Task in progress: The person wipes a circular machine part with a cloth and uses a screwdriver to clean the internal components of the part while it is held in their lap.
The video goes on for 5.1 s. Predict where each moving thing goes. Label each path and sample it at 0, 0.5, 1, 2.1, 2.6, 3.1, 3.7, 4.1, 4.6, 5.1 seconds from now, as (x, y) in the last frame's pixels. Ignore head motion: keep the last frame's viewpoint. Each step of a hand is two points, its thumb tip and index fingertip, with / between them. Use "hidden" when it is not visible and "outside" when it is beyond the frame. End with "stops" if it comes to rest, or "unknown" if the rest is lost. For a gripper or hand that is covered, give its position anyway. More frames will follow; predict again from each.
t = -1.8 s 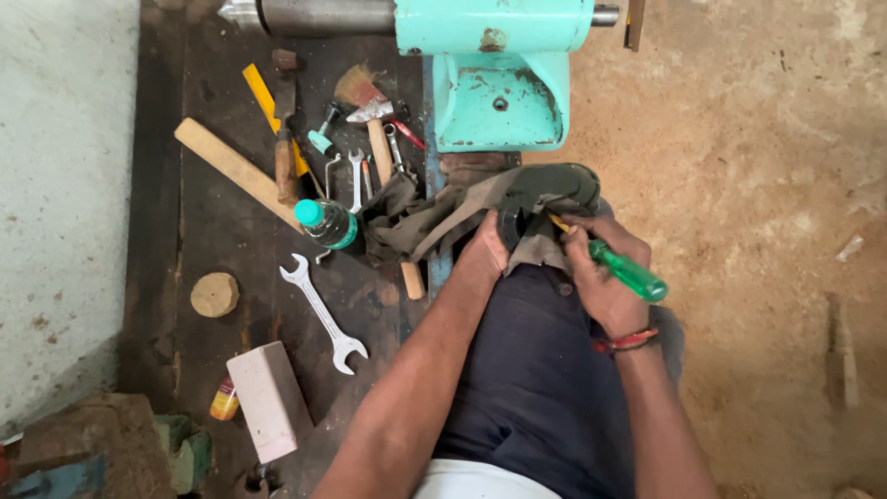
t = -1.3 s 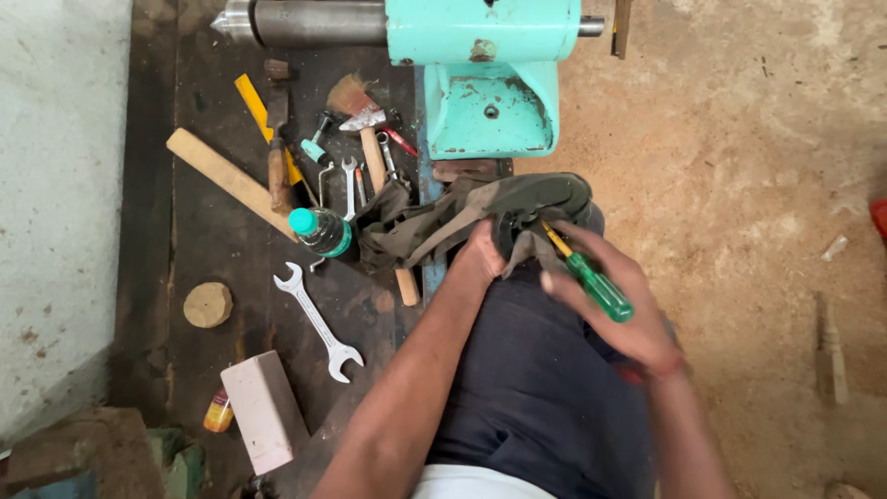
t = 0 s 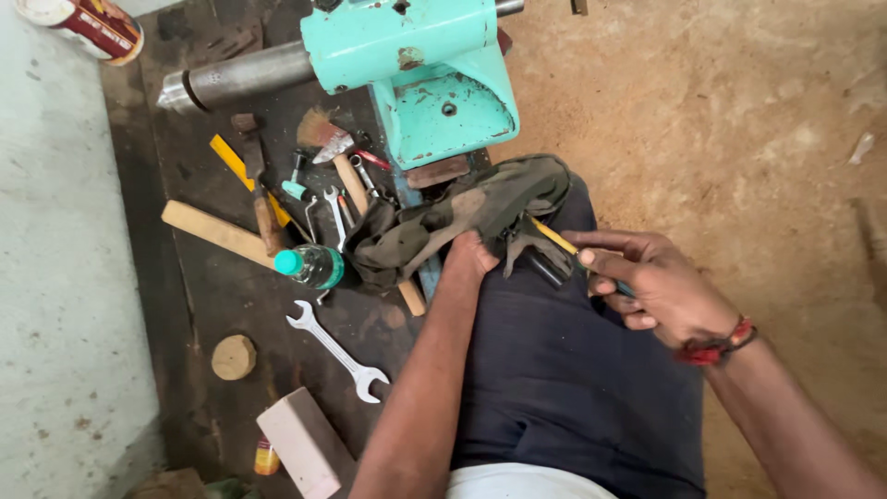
black metal handwheel: hidden hidden hidden (537, 252) (536, 208) (484, 203) (510, 210) (501, 197) (510, 195) (498, 190)
green-handled screwdriver: (582, 256) (601, 247) (605, 271) (608, 262) (578, 312) (561, 175) hidden hidden hidden hidden
olive-green cloth: hidden hidden hidden (474, 212) (461, 204) (446, 208) (422, 215) (416, 232) stops
right hand: (589, 260)/(571, 246) (614, 267)/(592, 236) (639, 268)/(635, 274) (625, 300)/(591, 240) (613, 321)/(604, 324) (544, 218)/(563, 177) (541, 178)/(562, 178) (733, 95)/(696, 120) unknown

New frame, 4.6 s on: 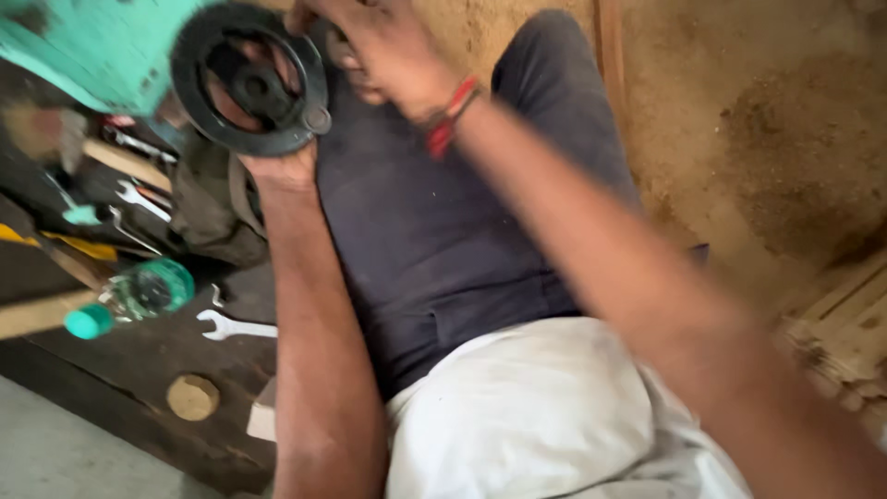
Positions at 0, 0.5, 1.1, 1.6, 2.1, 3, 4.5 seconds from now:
black metal handwheel: (251, 80) (239, 83) (228, 101) (227, 131) (190, 114) outside hidden
left hand: (223, 88)/(244, 52) (196, 92)/(215, 54) (180, 93)/(216, 74) (192, 120)/(211, 89) (157, 139)/(181, 80) outside unknown

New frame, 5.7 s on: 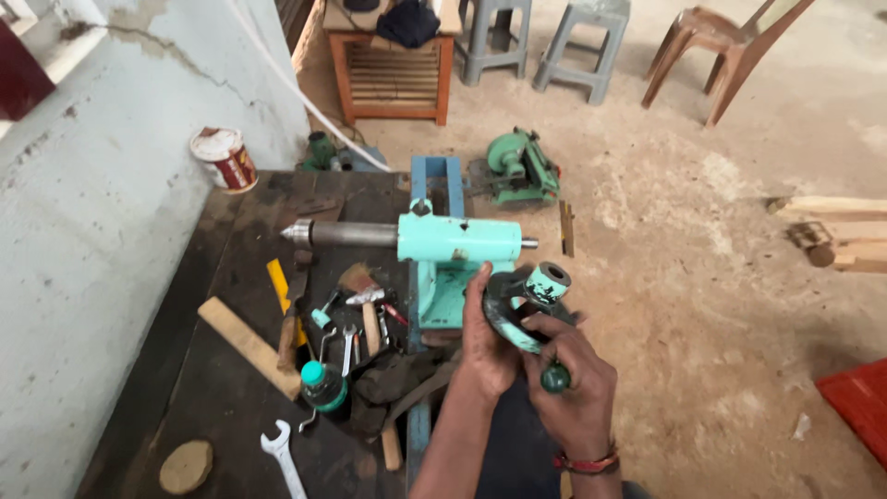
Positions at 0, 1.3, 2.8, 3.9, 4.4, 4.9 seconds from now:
black metal handwheel: (528, 305) (522, 309) (506, 274) (529, 280) stops
green-handled screwdriver: (556, 376) (590, 348) (714, 401) (646, 404) (630, 408) (656, 428)
left hand: (477, 267)/(531, 268) (473, 280)/(526, 261) (502, 271)/(515, 257) (519, 281)/(532, 266) (501, 280)/(517, 271) (508, 274)/(527, 269)
right hand: (522, 344)/(546, 355) (574, 327)/(574, 342) (687, 373)/(680, 375) (605, 373)/(609, 361) (600, 385)/(599, 382) (614, 397)/(620, 395)

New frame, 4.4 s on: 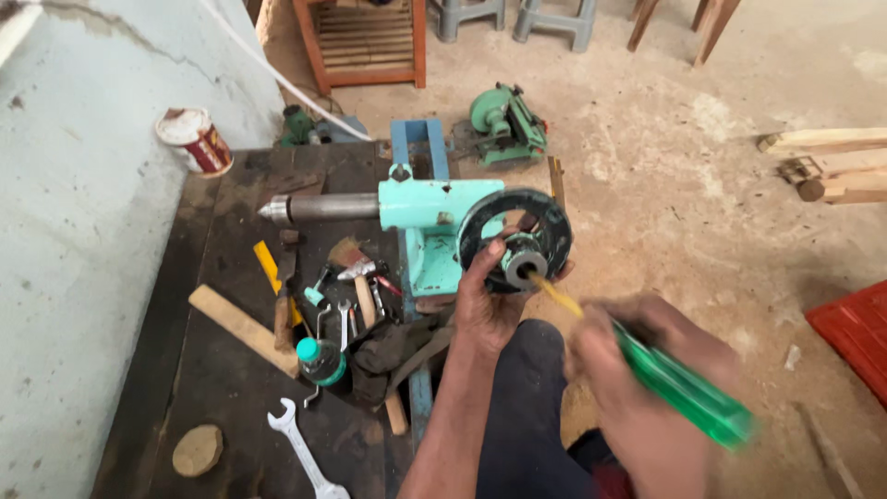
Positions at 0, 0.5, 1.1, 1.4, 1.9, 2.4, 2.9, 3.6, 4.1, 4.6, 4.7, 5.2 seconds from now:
black metal handwheel: (514, 241) (518, 242) (518, 248) (515, 245) (529, 245) (532, 251) (532, 258) (531, 262) (529, 252) (525, 249) (523, 250) (532, 259)
green-handled screwdriver: (632, 353) (658, 370) (624, 341) (625, 359) (624, 354) (628, 354) (634, 364) (643, 382) (656, 355) (624, 362) (634, 377) (632, 390)
left hand: (496, 245)/(512, 235) (503, 238)/(522, 232) (504, 238)/(528, 229) (496, 233)/(518, 229) (507, 240)/(529, 232) (509, 241)/(527, 237) (511, 243)/(535, 239) (511, 246)/(535, 244) (510, 250)/(529, 242) (507, 254)/(523, 244) (511, 255)/(524, 242) (531, 259)/(536, 237)
right hand: (601, 335)/(600, 332) (615, 343)/(622, 342) (596, 318)/(612, 294) (598, 335)/(611, 305) (580, 340)/(591, 307) (586, 327)/(596, 303) (585, 341)/(595, 308) (593, 359)/(590, 322) (606, 321)/(603, 313) (583, 332)/(583, 323) (579, 331)/(579, 324) (581, 349)/(583, 321)

